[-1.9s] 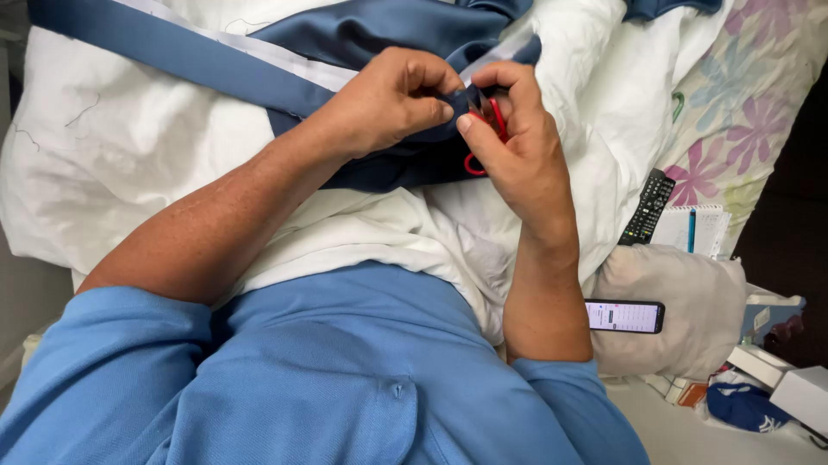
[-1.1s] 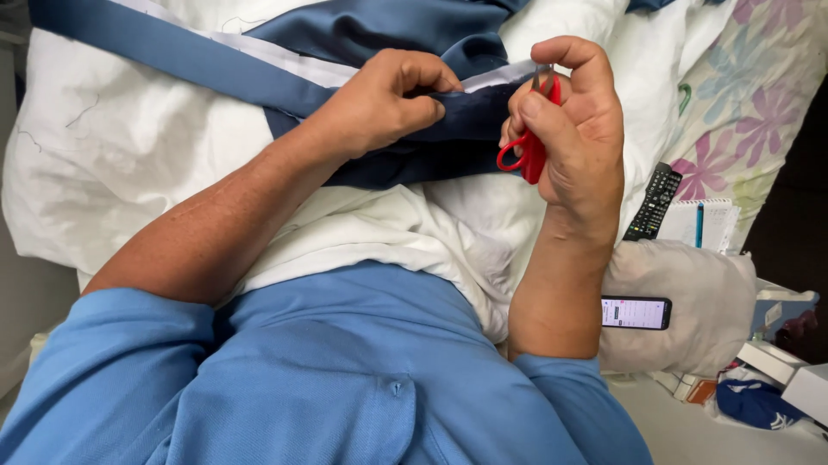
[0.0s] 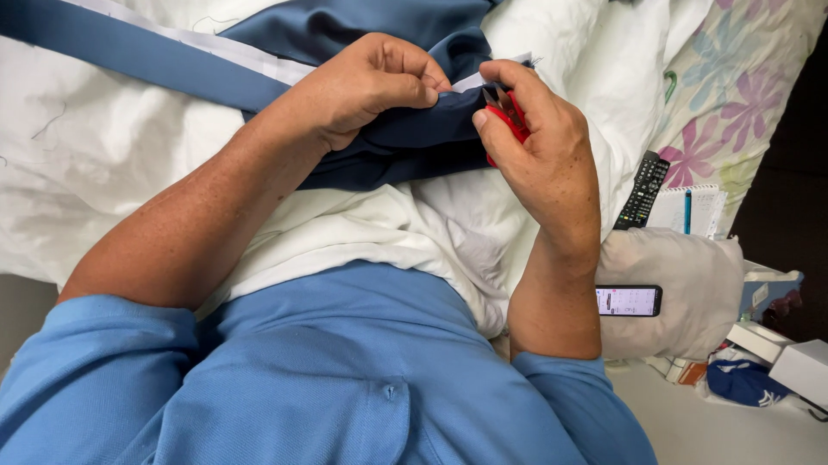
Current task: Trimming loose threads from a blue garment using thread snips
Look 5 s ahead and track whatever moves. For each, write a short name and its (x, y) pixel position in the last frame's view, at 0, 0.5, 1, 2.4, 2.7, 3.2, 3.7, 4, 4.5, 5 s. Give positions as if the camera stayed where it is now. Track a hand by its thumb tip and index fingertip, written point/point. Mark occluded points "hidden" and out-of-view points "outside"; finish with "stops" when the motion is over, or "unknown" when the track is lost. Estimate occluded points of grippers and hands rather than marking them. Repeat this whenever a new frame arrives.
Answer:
red thread snips: (507, 120) (504, 124) (473, 134) (475, 133) (473, 133) (474, 132) (493, 130) (491, 135) (486, 139) (482, 142)
blue satin garment: (420, 139) (412, 137) (403, 138) (407, 141) stops
left hand: (435, 96)/(449, 97) (433, 95)/(441, 98) (441, 88)/(439, 100) (446, 91)/(441, 103) (450, 89)/(441, 104) (448, 90)/(442, 107) (439, 98)/(446, 112) (451, 94)/(439, 114) stops
right hand: (485, 115)/(482, 73) (484, 125)/(502, 77) (454, 129)/(455, 109) (456, 132)/(463, 118) (457, 130)/(462, 119) (451, 131)/(462, 115) (470, 128)/(477, 110) (467, 136)/(470, 116) (466, 139)/(473, 128) (464, 142)/(470, 128)

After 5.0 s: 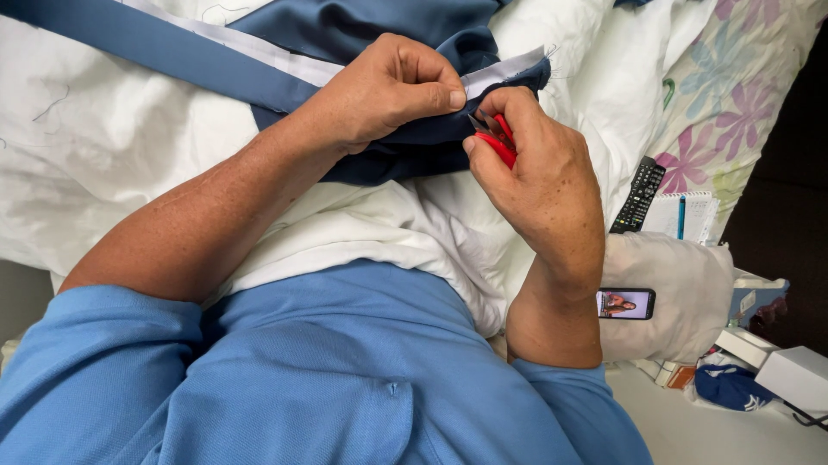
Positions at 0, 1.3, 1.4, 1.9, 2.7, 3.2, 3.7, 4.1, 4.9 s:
red thread snips: (495, 142) (497, 139) (507, 131) (518, 136) (551, 134) (576, 126) (546, 151) (537, 159) (443, 234)
blue satin garment: (420, 139) (418, 143) (421, 143) (427, 143) (443, 138) (451, 140) (444, 157) (440, 153) (462, 146)
left hand: (466, 97)/(453, 116) (471, 99)/(452, 120) (471, 98)/(448, 118) (470, 102)/(464, 112) (458, 92)/(467, 110) (451, 100)/(472, 107) (461, 121)/(482, 112) (463, 115)/(469, 111) (475, 92)/(479, 105)
right hand: (478, 142)/(484, 127) (475, 135)/(486, 124) (484, 126)/(490, 116) (494, 131)/(501, 113) (530, 133)/(549, 79) (553, 116)/(565, 94) (517, 127)/(532, 83) (504, 132)/(508, 139) (418, 242)/(431, 214)

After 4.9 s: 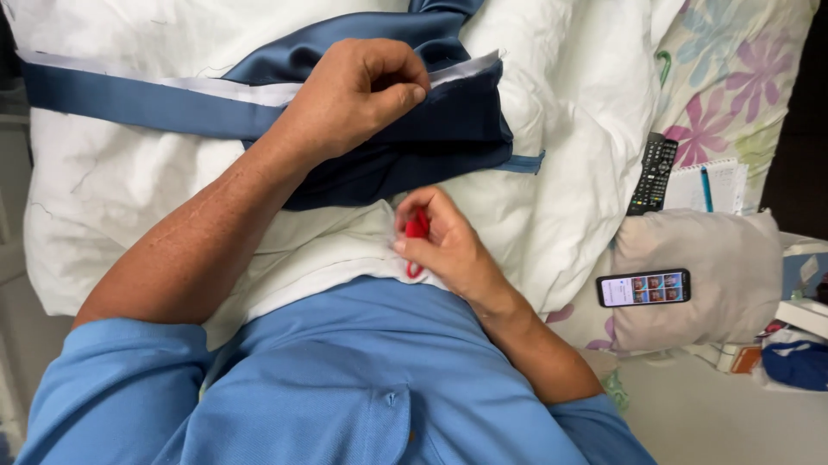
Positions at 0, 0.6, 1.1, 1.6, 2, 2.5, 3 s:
red thread snips: (417, 232) (472, 125) (458, 98) (431, 68) (431, 58) (495, 82) (475, 105)
blue satin garment: (414, 145) (396, 142) (386, 134) (387, 145) (382, 143) (378, 133) (377, 138)
left hand: (415, 92)/(420, 103) (406, 53)/(404, 67) (377, 29)/(380, 42) (393, 36)/(396, 45) (387, 27)/(391, 34) outside (389, 41)/(399, 46)
right hand: (394, 244)/(402, 215) (457, 134)/(468, 92) (446, 104)/(455, 62) (423, 80)/(436, 50) (422, 64)/(433, 38) (476, 87)/(488, 55) (462, 111)/(468, 81)

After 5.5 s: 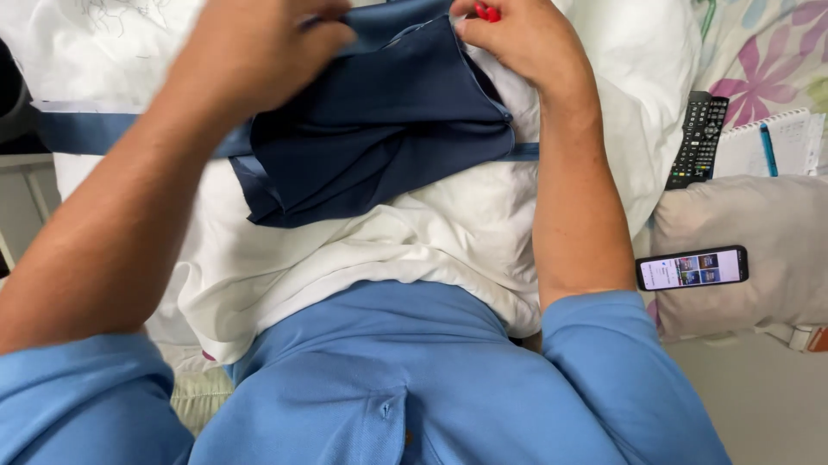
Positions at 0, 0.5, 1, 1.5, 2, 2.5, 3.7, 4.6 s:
red thread snips: (486, 12) (511, 20) (351, 5) outside outside outside outside outside
blue satin garment: (382, 123) (377, 135) (332, 138) (293, 132) (299, 135) (302, 136) (314, 141) (321, 141)
left hand: (341, 37)/(334, 29) (391, 76)/(394, 56) (275, 82)/(287, 77) (116, 21)/(129, 21) (126, 29)/(132, 26) (132, 22)/(137, 12) (127, 12)/(140, 14) (131, 8)/(144, 11)
right hand: (463, 28)/(456, 18) (466, 38)/(444, 6) (334, 42)/outside (233, 14)/outside (181, 7)/outside (166, 3)/(149, 1) outside outside

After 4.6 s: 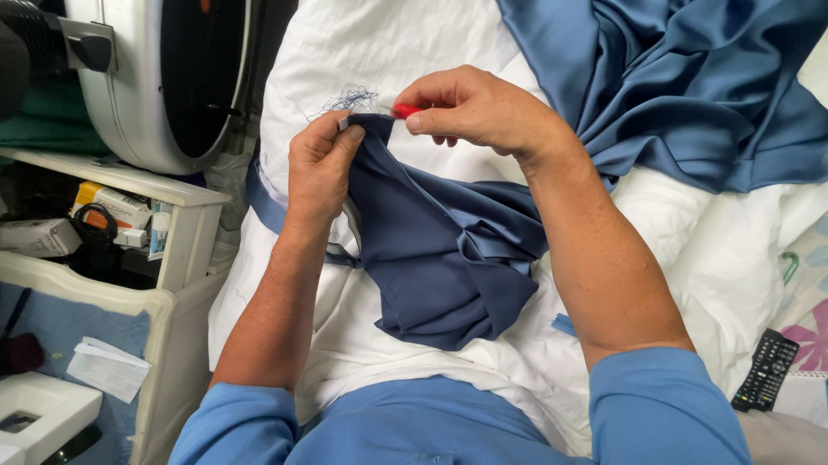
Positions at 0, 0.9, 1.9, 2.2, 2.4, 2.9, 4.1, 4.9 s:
red thread snips: (408, 111) (410, 117) (402, 116) (406, 103) (419, 107) (424, 62) (433, 136) (434, 128)
left hand: (361, 125)/(368, 129) (375, 128)/(379, 144) (383, 132)/(375, 154) (383, 133)/(363, 156) (377, 127)/(347, 155) (378, 128)/(341, 154) (385, 138)/(391, 143) (378, 129)/(374, 145)
right hand: (410, 124)/(395, 125) (406, 131)/(389, 115) (401, 131)/(383, 119) (406, 119)/(389, 110) (414, 123)/(397, 100) (399, 64)/(407, 77) (435, 147)/(417, 137) (432, 142)/(414, 126)

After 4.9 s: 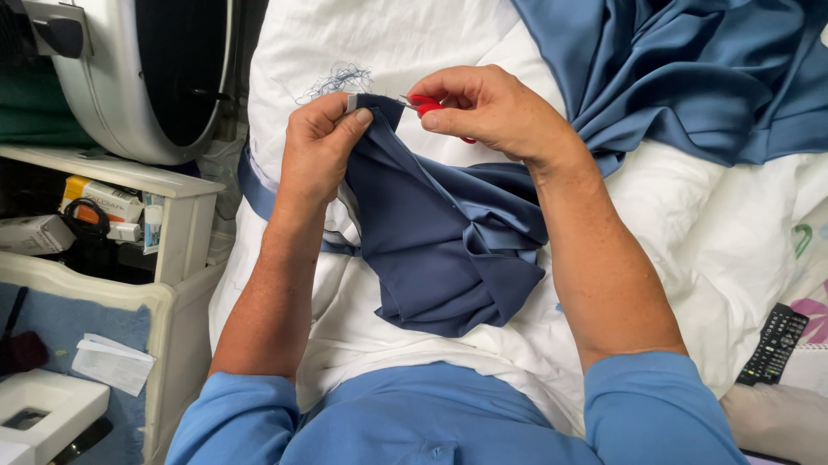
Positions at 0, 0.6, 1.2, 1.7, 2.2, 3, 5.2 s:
red thread snips: (427, 106) (417, 106) (415, 106) (417, 105) (409, 100) (497, 87) hidden
left hand: (369, 110)/(365, 127) (372, 112)/(369, 130) (375, 114)/(379, 128) (375, 115)/(376, 134) (380, 118)/(365, 144) (359, 107)/(356, 110) unknown
right hand: (424, 120)/(405, 105) (415, 122)/(400, 112) (411, 122)/(393, 106) (412, 123)/(396, 101) (406, 114)/(393, 104) (466, 99)/(478, 107) (568, 212)/(560, 209)

